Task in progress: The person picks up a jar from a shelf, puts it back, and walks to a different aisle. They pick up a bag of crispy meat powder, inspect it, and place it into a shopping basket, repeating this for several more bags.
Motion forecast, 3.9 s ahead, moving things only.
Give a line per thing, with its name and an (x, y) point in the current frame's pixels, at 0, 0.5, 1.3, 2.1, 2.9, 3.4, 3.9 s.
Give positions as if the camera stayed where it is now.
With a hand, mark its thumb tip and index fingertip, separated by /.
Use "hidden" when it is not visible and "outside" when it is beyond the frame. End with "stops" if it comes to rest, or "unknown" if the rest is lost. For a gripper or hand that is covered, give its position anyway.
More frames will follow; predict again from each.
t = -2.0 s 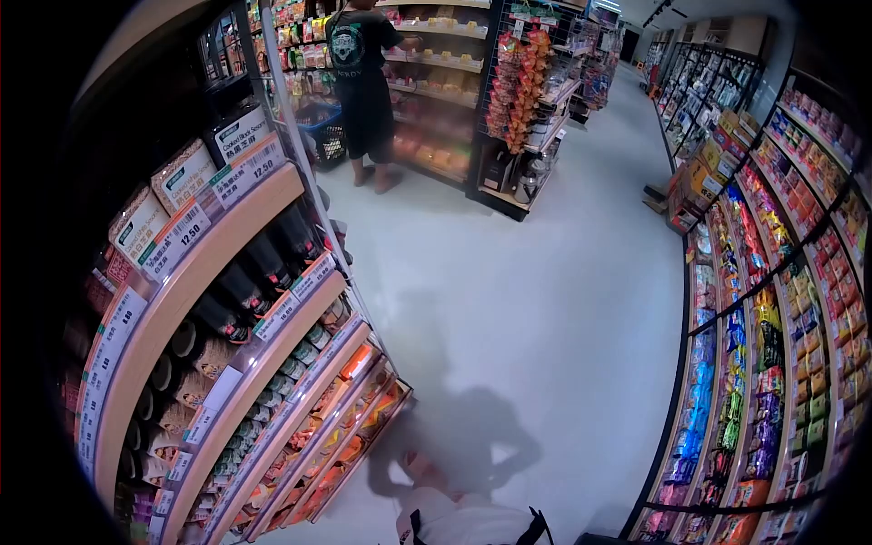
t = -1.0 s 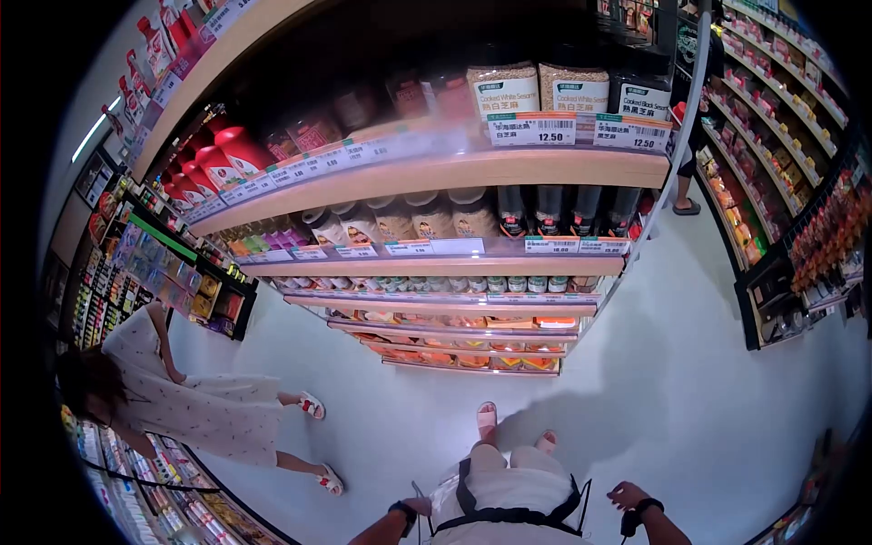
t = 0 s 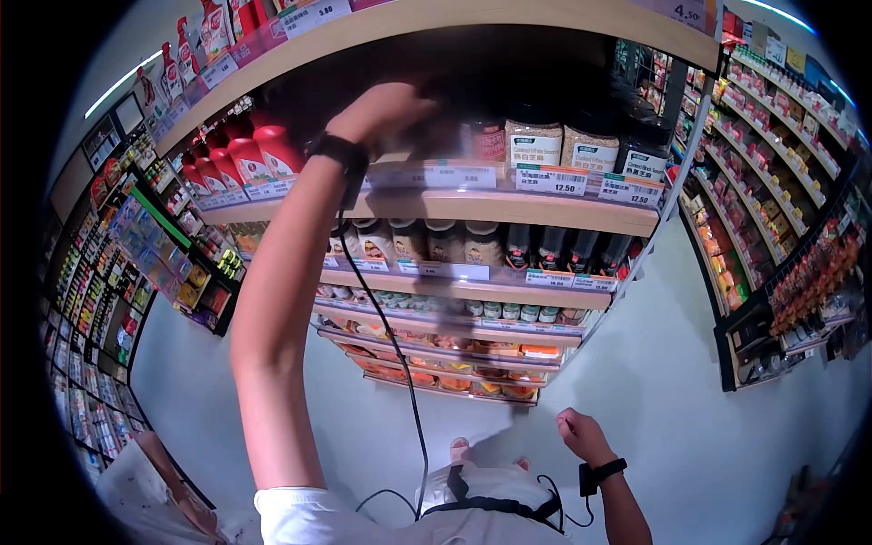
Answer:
clear jar with dark lid and red label: (436, 125) (433, 134) (396, 141) (344, 147) (376, 138) hidden hidden
left hand: (429, 110)/(431, 94) (438, 123)/(438, 97) (379, 133)/(380, 110) (340, 132)/(342, 116) (338, 115)/(343, 113) (415, 119)/(423, 94) (682, 374)/(681, 371)
right hand: (562, 424)/(561, 423) (515, 287)/(516, 278) (450, 131)/(469, 97) (351, 140)/(383, 98) (414, 128)/(442, 90) (465, 137)/(481, 111) (710, 369)/(709, 363)

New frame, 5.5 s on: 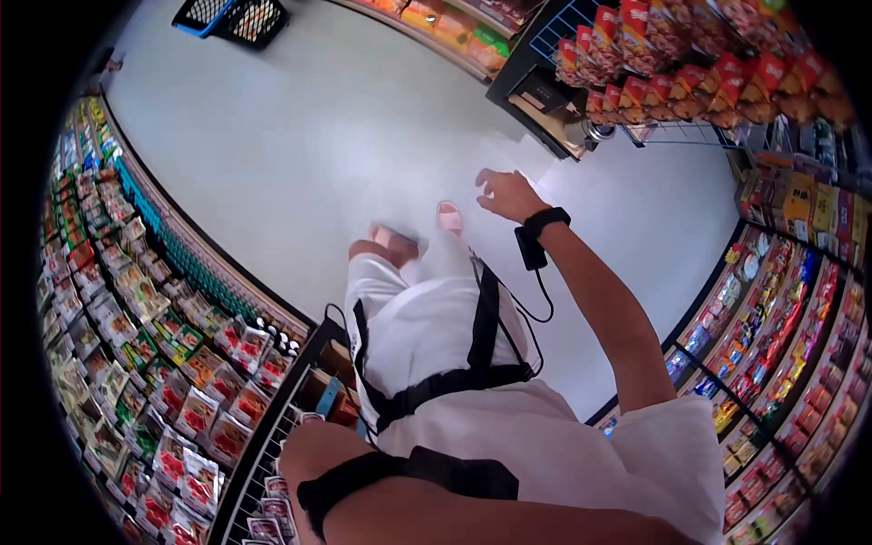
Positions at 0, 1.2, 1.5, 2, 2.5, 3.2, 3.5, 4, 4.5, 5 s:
black shopping basket with blue rim: (234, 19) (234, 19) (234, 19) (234, 19) (244, 5) (222, 28) (226, 11) outside stops
pale green crispy meat powder bag: hidden hidden hidden (263, 17) (263, 17) (250, 18) outside hidden hidden hidden
right hand: (483, 199)/(483, 186) (260, 3)/(264, 4) outside outside (237, 9)/(249, 9) (254, 14)/(261, 13) outside unknown

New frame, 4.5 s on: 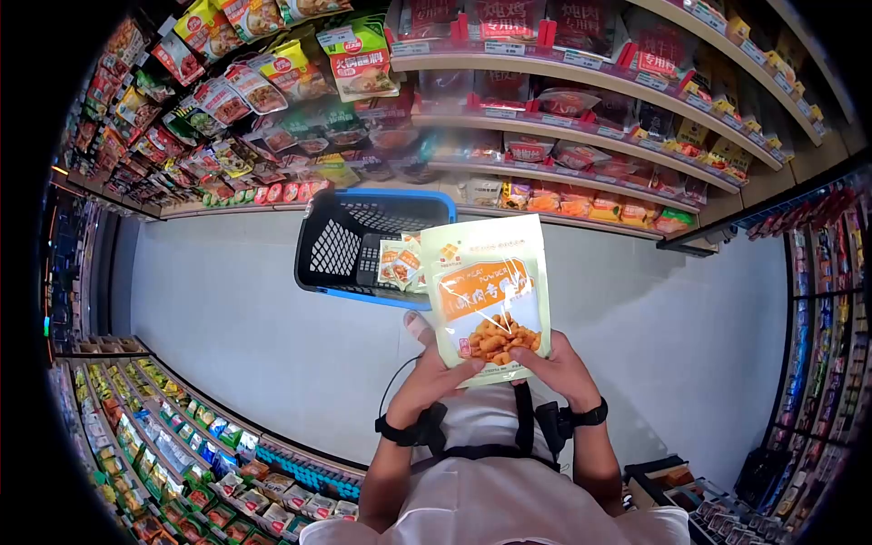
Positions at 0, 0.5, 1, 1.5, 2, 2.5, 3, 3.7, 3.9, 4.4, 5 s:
pale green crispy meat powder bag: (488, 298) (523, 321) (528, 322) (542, 325) (558, 362) (599, 377) (639, 387) (634, 379) (633, 374) (648, 385) (640, 441)
left hand: (479, 359)/(482, 348) (522, 386)/(520, 370) (524, 398)/(521, 361) (527, 402)/(525, 373) (540, 420)/(537, 386) (564, 432)/(566, 405) (579, 411)/(588, 368) (552, 388)/(555, 345) (555, 404)/(561, 355) (563, 464)/(589, 394) (577, 494)/(594, 444)
right hand: (512, 352)/(506, 339) (547, 382)/(540, 379) (552, 388)/(547, 387) (560, 397)/(551, 387) (580, 426)/(572, 404) (601, 436)/(603, 396) (631, 427)/(642, 388) (632, 418)/(649, 374) (623, 419)/(628, 380) (617, 439)/(636, 392) (619, 475)/(627, 448)

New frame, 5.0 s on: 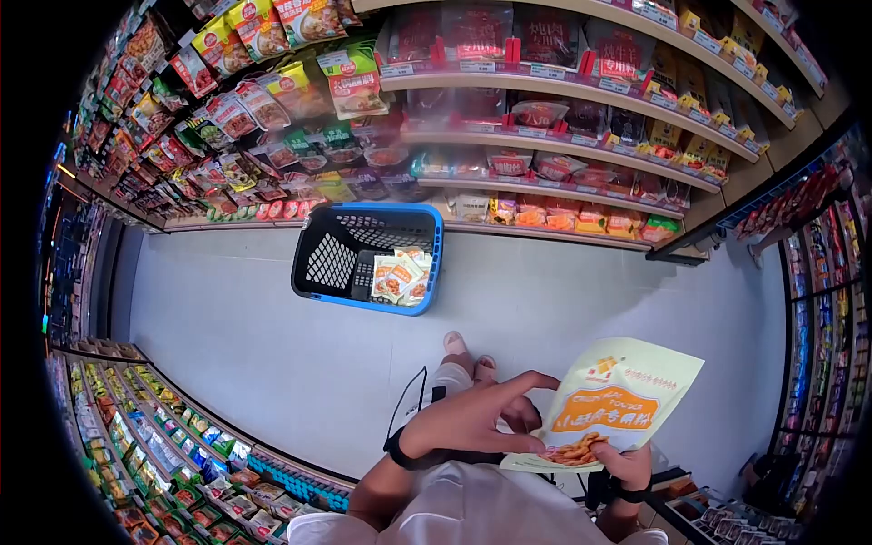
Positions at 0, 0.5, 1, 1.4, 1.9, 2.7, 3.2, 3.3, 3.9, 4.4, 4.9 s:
pale green crispy meat powder bag: (610, 407) (618, 401) (578, 363) (478, 297) (446, 232) (479, 224) (486, 236) (486, 242) (488, 244) (478, 233) (469, 220)
left hand: (537, 454)/(555, 404) (545, 450)/(547, 424) (514, 417)/(509, 381) (463, 326)/(461, 312) (435, 235)/(430, 245) (479, 236)/(477, 237) (473, 249)/(470, 245) (475, 253)/(474, 251) (474, 252)/(468, 249) (466, 244)/(462, 244) (459, 229)/(456, 229)
right hand: (592, 448)/(599, 419) (599, 441)/(608, 408) (559, 417)/(561, 381) (508, 324)/(502, 325) (471, 238)/(472, 242) (483, 235)/(486, 238) (494, 248)/(493, 249) (491, 253)/(491, 253) (488, 248)/(491, 250) (479, 239)/(485, 242) (477, 223)/(482, 222)

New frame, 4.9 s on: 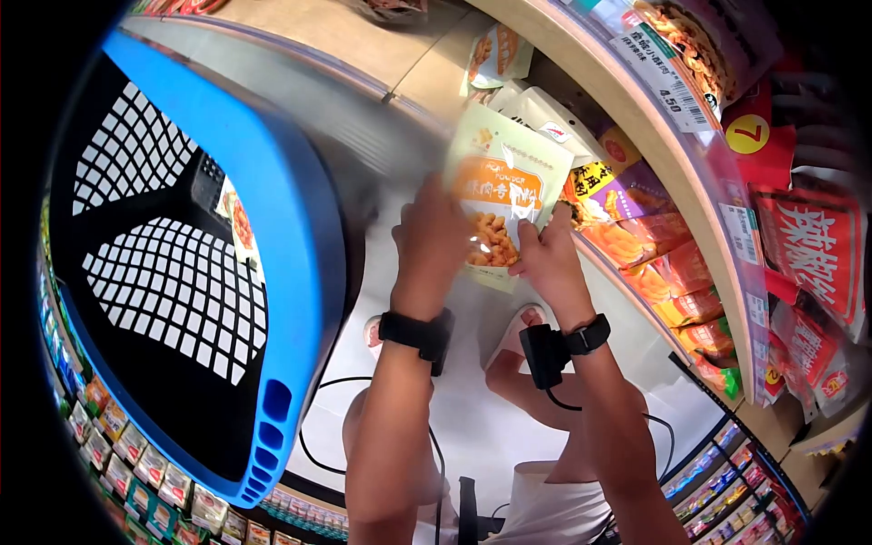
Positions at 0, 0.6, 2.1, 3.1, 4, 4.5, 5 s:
pale green crispy meat powder bag: (504, 188) (461, 199) (501, 224) (465, 246) (496, 118) (465, 19) (478, 23)
pale green crispy meat powder bag: (495, 57) (495, 57) (495, 57) (468, 9) (487, 16) hidden hidden
left hand: (454, 201)/(446, 185) (479, 254)/(450, 244) (430, 50)/(425, 39) (434, 18)/(427, 7) (433, 8)/(452, 7) (421, 10)/(443, 9) (466, 26)/(453, 16)
right hand: (524, 222)/(536, 217) (491, 237)/(499, 227) (565, 253)/(573, 238) (544, 272)/(532, 249) (517, 169)/(520, 158) (477, 46)/(477, 63) (419, 221)/(432, 148)

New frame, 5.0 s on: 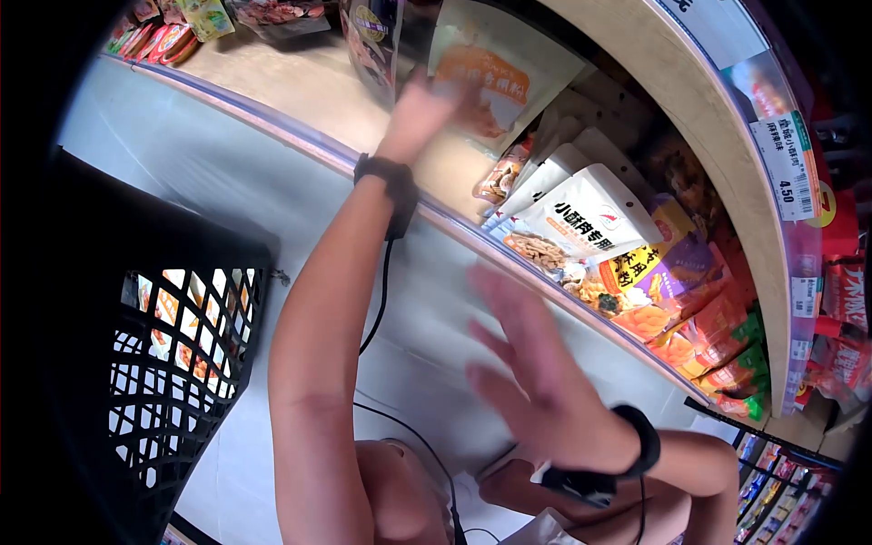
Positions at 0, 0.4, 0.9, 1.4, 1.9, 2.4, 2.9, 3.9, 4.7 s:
black shopping basket with blue rim: (157, 347) (157, 347) (157, 347) (157, 347) (157, 347) (157, 347) (157, 347) (93, 335) (84, 331)
pale green crispy meat powder bag: (493, 79) (470, 92) hidden hidden hidden (474, 92) stops
left hand: (479, 84)/(454, 72) (429, 96)/(438, 77) (451, 96)/(456, 92) (471, 101)/(471, 100) (467, 97)/(464, 98) (467, 239)/(472, 229) unknown
right hand: (476, 379)/(484, 268) (558, 520)/(552, 481) (550, 472)/(548, 468) (549, 457)/(540, 455) (564, 457)/(565, 411) (549, 486)/(542, 441) unknown

